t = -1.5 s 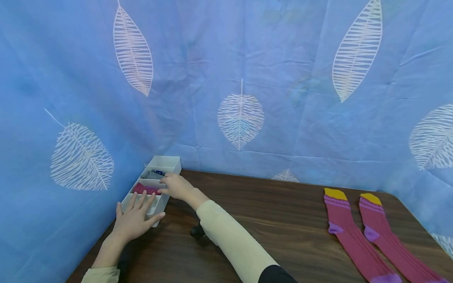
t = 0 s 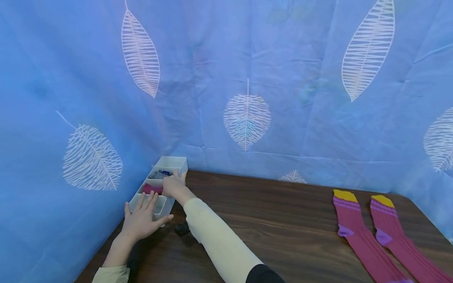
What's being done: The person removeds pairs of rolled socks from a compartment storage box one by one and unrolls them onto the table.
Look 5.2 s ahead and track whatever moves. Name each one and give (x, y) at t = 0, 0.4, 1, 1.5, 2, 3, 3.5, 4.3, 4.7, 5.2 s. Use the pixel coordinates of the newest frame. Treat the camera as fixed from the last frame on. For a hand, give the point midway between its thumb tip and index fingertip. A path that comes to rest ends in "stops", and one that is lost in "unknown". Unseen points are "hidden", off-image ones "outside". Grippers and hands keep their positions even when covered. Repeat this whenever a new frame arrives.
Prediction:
maroon sock with yellow stripes and toe: (152, 189) (153, 186) (152, 183) (161, 178) (175, 174) (210, 183) (224, 188) (255, 191) (275, 193) (275, 196)
maroon sock with yellow stripes and toe: (152, 189) (153, 186) (152, 183) (161, 178) (175, 174) (210, 183) (224, 188) (255, 191) (275, 193) (275, 196)
right hand: (169, 192) (168, 191) (164, 183) (174, 177) (190, 173) (225, 182) (239, 188) (271, 194) (295, 194) (290, 202)

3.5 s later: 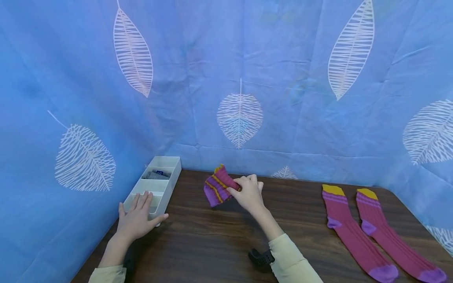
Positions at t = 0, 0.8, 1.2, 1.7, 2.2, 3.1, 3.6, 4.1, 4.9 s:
maroon sock with yellow stripes and toe: (219, 186) (250, 187) (269, 188) (269, 191) (249, 200) (241, 208) (245, 213) (247, 215) (258, 215)
maroon sock with yellow stripes and toe: (219, 186) (250, 187) (269, 188) (269, 191) (249, 200) (241, 208) (245, 213) (247, 215) (258, 215)
right hand: (233, 186) (265, 189) (287, 189) (283, 197) (260, 207) (251, 213) (262, 206) (260, 216) (267, 226)

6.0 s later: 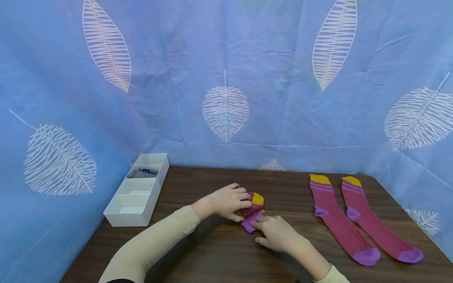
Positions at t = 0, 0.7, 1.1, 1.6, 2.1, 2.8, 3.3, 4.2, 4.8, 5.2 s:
maroon sock with yellow stripes and toe: (253, 211) (254, 209) (255, 208) (256, 208) (256, 207) (256, 205) (256, 203) stops
maroon sock with yellow stripes and toe: (253, 211) (256, 209) (257, 208) (258, 208) (258, 207) (259, 205) (259, 203) stops
left hand: (252, 213) (258, 201) (258, 194) (261, 191) (263, 187) (260, 183) (259, 176) (254, 172) (258, 180) (256, 182)
right hand: (258, 234) (259, 239) (260, 242) (262, 244) (262, 245) (262, 247) (263, 247) (262, 247) (262, 247) (266, 248)

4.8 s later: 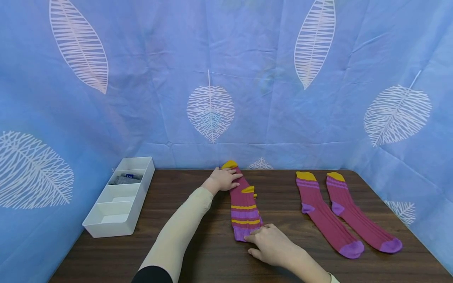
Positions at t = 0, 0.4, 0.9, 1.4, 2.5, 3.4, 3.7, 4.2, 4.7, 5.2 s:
maroon sock with yellow stripes and toe: (243, 201) (243, 201) (241, 201) (240, 201) (234, 208) (255, 223) (259, 224) (272, 223) (285, 218) (288, 213)
maroon sock with yellow stripes and toe: (246, 201) (246, 201) (244, 199) (242, 199) (234, 205) (252, 221) (257, 222) (270, 220) (283, 216) (286, 211)
left hand: (246, 180) (244, 181) (236, 185) (225, 195) (225, 244) (262, 278) (271, 280) outside (303, 280) (307, 275)
right hand: (252, 247) (255, 248) (267, 238) (276, 224) (270, 196) (262, 193) (264, 197) (277, 193) (286, 187) (289, 184)

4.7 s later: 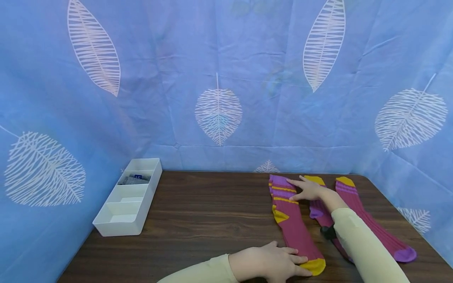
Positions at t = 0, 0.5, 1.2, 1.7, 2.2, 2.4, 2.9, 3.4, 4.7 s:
maroon sock with yellow stripes and toe: (291, 221) (294, 216) (296, 215) (296, 215) (296, 217) (296, 217) (294, 216) (295, 214) (261, 216)
left hand: outside (312, 279) (310, 272) (311, 272) (311, 272) (312, 273) (313, 274) (313, 273) (277, 272)

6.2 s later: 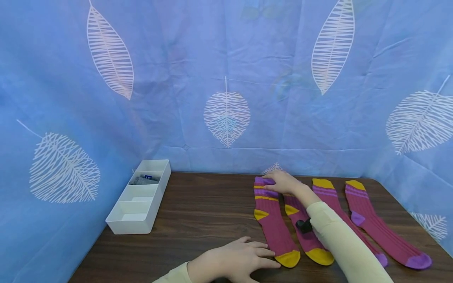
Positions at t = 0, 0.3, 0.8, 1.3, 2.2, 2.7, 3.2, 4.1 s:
left hand: (278, 276) (264, 271) (236, 261) (209, 244) (169, 209) (157, 202) (158, 204) unknown
right hand: (268, 183) (265, 182) (253, 184) (233, 191) (204, 196) (191, 195) (178, 192) (158, 180)

